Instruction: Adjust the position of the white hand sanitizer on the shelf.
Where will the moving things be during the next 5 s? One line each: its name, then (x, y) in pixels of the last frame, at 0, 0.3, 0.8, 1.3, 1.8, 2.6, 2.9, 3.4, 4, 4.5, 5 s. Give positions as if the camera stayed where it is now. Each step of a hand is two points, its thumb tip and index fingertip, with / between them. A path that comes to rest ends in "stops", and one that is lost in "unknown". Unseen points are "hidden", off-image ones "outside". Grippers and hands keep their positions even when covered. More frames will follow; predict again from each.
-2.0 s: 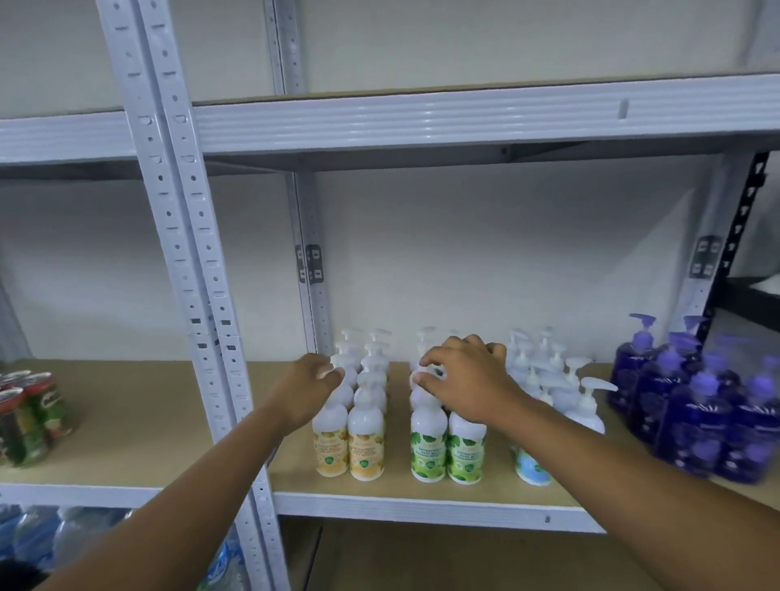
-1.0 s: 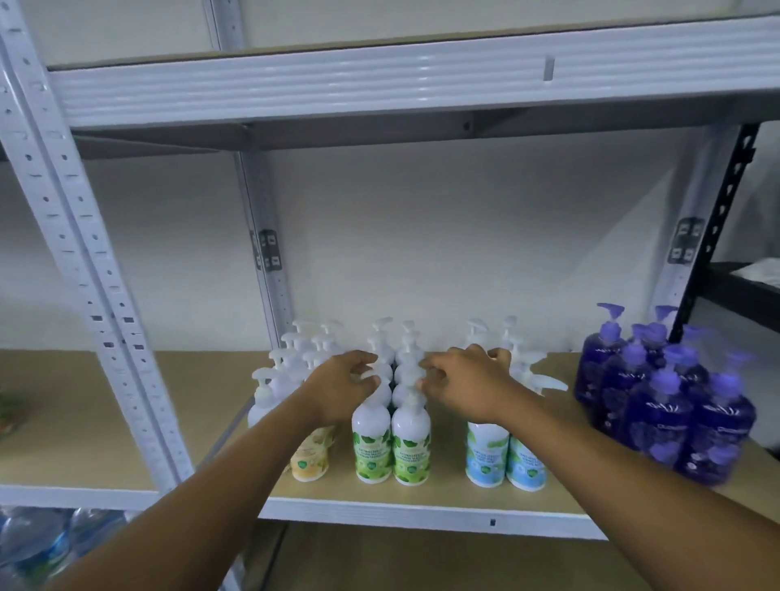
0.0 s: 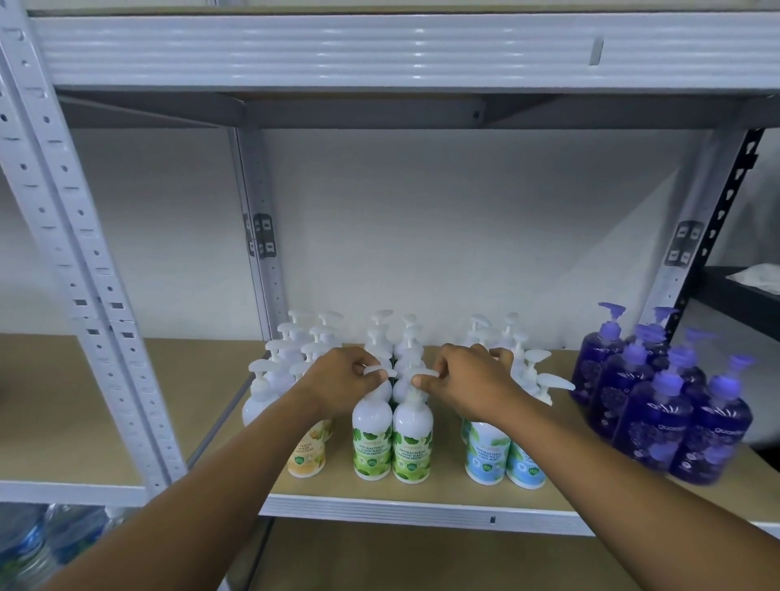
left hand: (384, 371)/(377, 368) (377, 346)/(363, 344) (367, 353)/(378, 343) (382, 348)/(375, 346) (382, 349)/(373, 347) (385, 331)/(372, 331) (380, 334)/(380, 330) (385, 331)/(377, 326) (388, 316)/(380, 312) stops
right hand: (413, 371)/(439, 373) (416, 350)/(439, 361) (400, 361)/(418, 361) (424, 358)/(413, 351) (428, 354)/(411, 348) (414, 328)/(416, 321) (410, 328)/(427, 333) (407, 321)/(432, 339) (403, 321)/(422, 325) (421, 324)/(411, 319) (424, 314)/(415, 308)

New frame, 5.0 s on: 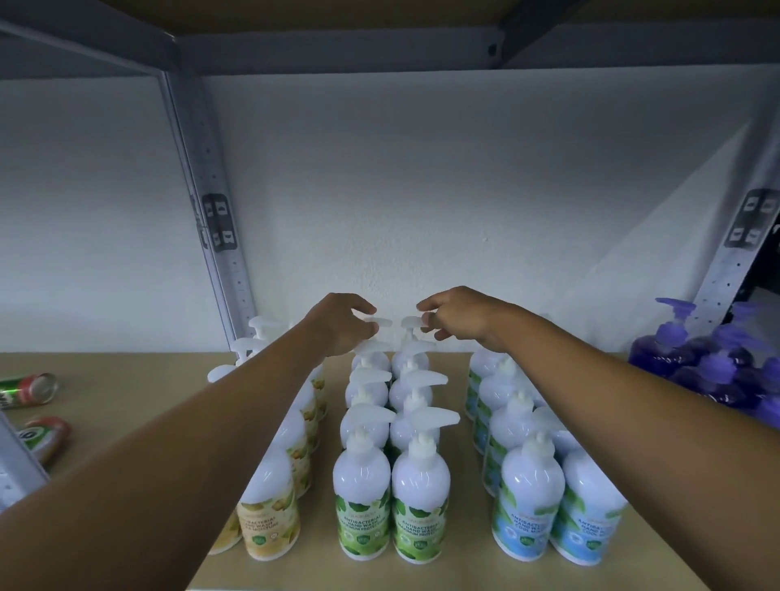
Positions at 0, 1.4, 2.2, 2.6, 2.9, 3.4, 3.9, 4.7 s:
white pump bottle, blue label: hidden hidden (596, 436) (579, 434) (578, 432) (574, 432) stops
left hand: (376, 324)/(375, 313) (560, 419)/(561, 415) (539, 388)/(527, 364) (541, 383)/(535, 366) (544, 383)/(530, 373) (543, 379)/(525, 371) (541, 337)/(501, 324) (521, 350)/(514, 340)
right hand: (428, 320)/(416, 311) (647, 428)/(619, 416) (638, 391)/(622, 384) (599, 388)/(581, 372) (596, 390)/(591, 380) (592, 390)/(589, 378) (586, 345)/(579, 341) (558, 351)/(563, 346)

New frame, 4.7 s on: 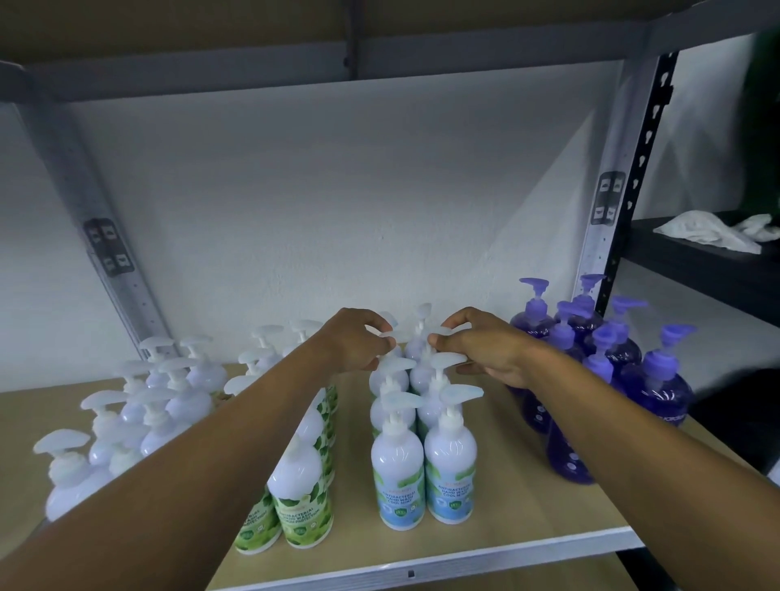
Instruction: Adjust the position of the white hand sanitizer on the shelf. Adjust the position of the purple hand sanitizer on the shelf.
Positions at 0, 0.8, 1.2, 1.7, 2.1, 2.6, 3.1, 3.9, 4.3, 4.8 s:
purple pump bottle: (576, 439) (576, 439) (576, 439) (576, 439) (576, 439) (576, 439) (595, 426) (584, 425) stops
purple pump bottle: (654, 395) (654, 395) (654, 395) (654, 395) (654, 395) (654, 395) (654, 395) (654, 419) (648, 417) (646, 417)
left hand: (393, 341)/(391, 332) (373, 324)/(380, 305) (388, 322)/(390, 311) (394, 318)/(385, 314) (396, 308)/(380, 300) (514, 301)/(497, 285) (631, 343)/(591, 328) (616, 335)/(605, 327) (623, 325)/(605, 322) (572, 312)/(565, 292)
right hand: (427, 338)/(438, 332) (430, 315)/(432, 303) (423, 318)/(423, 309) (421, 319)/(430, 315) (425, 310)/(436, 301) (590, 292)/(581, 284) (721, 330)/(712, 319) (676, 336)/(678, 330) (682, 321)/(668, 328) (648, 311)/(631, 300)

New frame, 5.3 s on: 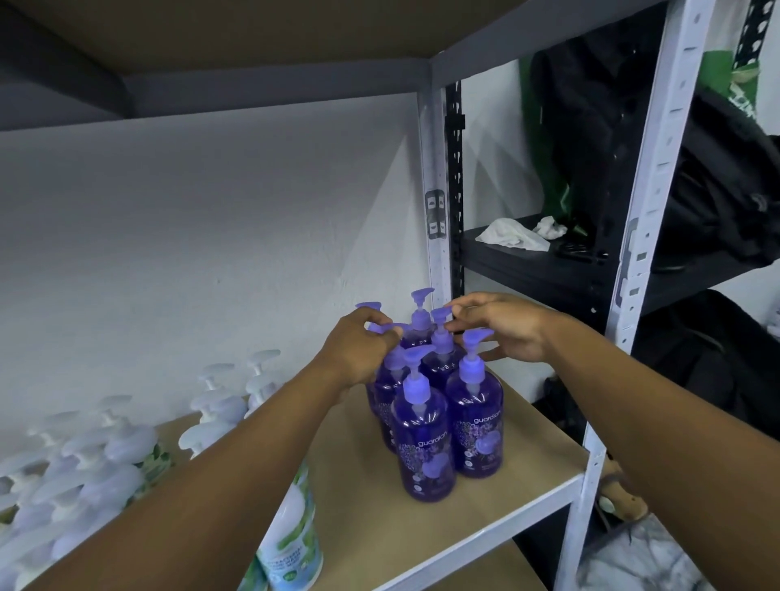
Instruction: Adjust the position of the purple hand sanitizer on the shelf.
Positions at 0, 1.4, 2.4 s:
left hand: (398, 328)/(393, 327) (391, 296)/(359, 310) (373, 309)/(378, 299)
right hand: (452, 315)/(446, 314) (424, 299)/(420, 293) (427, 301)/(425, 296)

